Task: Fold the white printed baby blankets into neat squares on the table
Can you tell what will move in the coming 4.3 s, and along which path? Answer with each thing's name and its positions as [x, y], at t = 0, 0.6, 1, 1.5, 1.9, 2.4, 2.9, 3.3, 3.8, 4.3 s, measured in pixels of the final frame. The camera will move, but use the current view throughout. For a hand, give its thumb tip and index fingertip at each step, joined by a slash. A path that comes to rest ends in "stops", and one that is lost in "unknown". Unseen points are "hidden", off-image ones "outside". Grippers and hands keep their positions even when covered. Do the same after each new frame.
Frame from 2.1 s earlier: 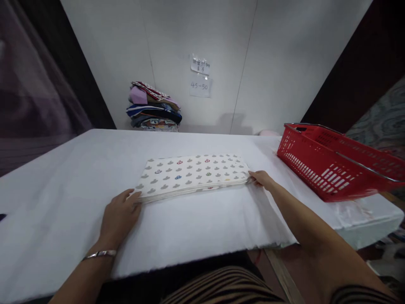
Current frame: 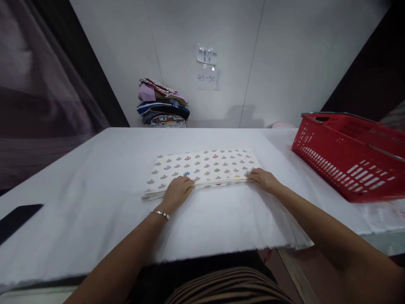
white printed baby blanket: [204, 169] [202, 169] [202, 169] [208, 170] [209, 170] [209, 170] [208, 169] [209, 170] [208, 170] [212, 171]
left hand: [194, 185]/[195, 185] [194, 184]/[194, 185] [195, 184]/[195, 186] [194, 187]/[193, 188] [195, 188]/[195, 187] [196, 186]/[196, 188] [191, 188]/[191, 189] [188, 187]/[189, 189] [185, 192]/[189, 189] [154, 198]/[158, 196]
right hand: [250, 179]/[247, 180] [249, 179]/[249, 182] [252, 179]/[249, 180] [253, 181]/[248, 180] [236, 182]/[232, 181] [219, 182]/[218, 186] [219, 183]/[217, 186] [219, 181]/[217, 184] [222, 185]/[215, 184] [224, 186]/[216, 184]

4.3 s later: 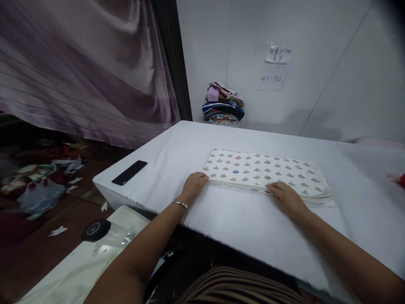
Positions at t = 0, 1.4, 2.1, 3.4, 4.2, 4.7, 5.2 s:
white printed baby blanket: [263, 173] [254, 169] [256, 169] stops
left hand: [207, 180]/[210, 179] [228, 170]/[225, 164] [228, 160]/[223, 153] [234, 157]/[229, 151] [235, 163]/[233, 156] [228, 172]/[227, 164] [222, 181]/[222, 172]
right hand: [273, 192]/[264, 188] [306, 187]/[298, 182] [288, 175]/[292, 168] [258, 163]/[259, 156] [306, 178]/[306, 170] [337, 184]/[333, 182] unknown

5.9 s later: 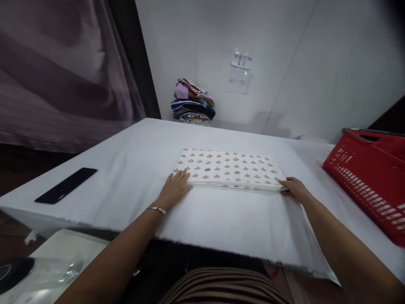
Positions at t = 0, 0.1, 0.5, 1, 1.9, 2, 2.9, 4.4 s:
left hand: [190, 186]/[190, 174] [190, 186]/[190, 176] [202, 183]/[205, 181] [202, 181]/[205, 181] [166, 183]/[168, 184] [167, 182]/[167, 181] [167, 185]/[169, 189] [188, 175]/[188, 168]
right hand: [278, 181]/[282, 179] [279, 181]/[283, 178] [241, 181]/[238, 182] [222, 182]/[220, 184] [188, 184]/[188, 185] [182, 185]/[182, 185] [173, 182]/[175, 183] [232, 185]/[229, 179]

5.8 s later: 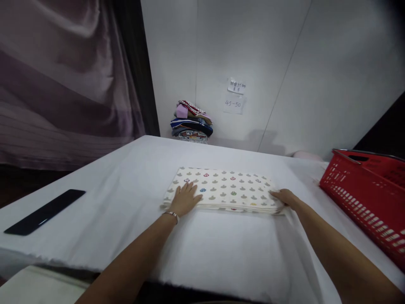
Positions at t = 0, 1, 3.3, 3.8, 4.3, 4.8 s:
white printed baby blanket: [225, 190] [219, 189] [194, 188] [192, 190] [189, 192] [192, 191]
left hand: [201, 195]/[198, 187] [223, 195]/[220, 186] unknown
right hand: [270, 192]/[274, 192] [273, 186]/[270, 191] [180, 173]/[182, 171] unknown

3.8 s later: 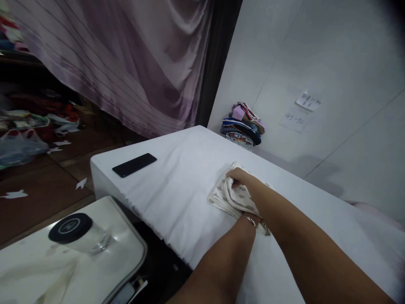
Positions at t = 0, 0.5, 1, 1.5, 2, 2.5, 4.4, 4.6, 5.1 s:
white printed baby blanket: [238, 195] [234, 195] [242, 197] [246, 192] [247, 199] [248, 197] [267, 224] [290, 227] [297, 226]

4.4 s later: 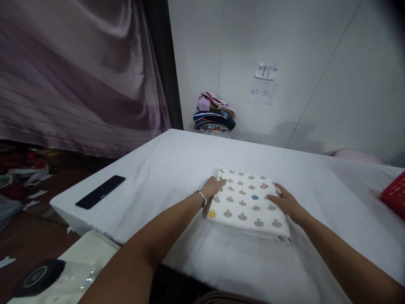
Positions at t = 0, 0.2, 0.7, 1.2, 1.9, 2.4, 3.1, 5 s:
white printed baby blanket: [247, 202] [267, 197] [268, 195] [268, 195] [267, 197] [265, 196] [261, 197] [261, 195]
left hand: [228, 181]/[221, 182] [238, 185]/[229, 184] [236, 191]/[232, 192] [237, 191]/[231, 186] [234, 181]/[235, 191] [231, 187]/[227, 183] [243, 185]/[242, 176] [268, 206]/[260, 191]
right hand: [271, 189]/[278, 179] [282, 185]/[289, 176] [257, 224]/[252, 203] unknown

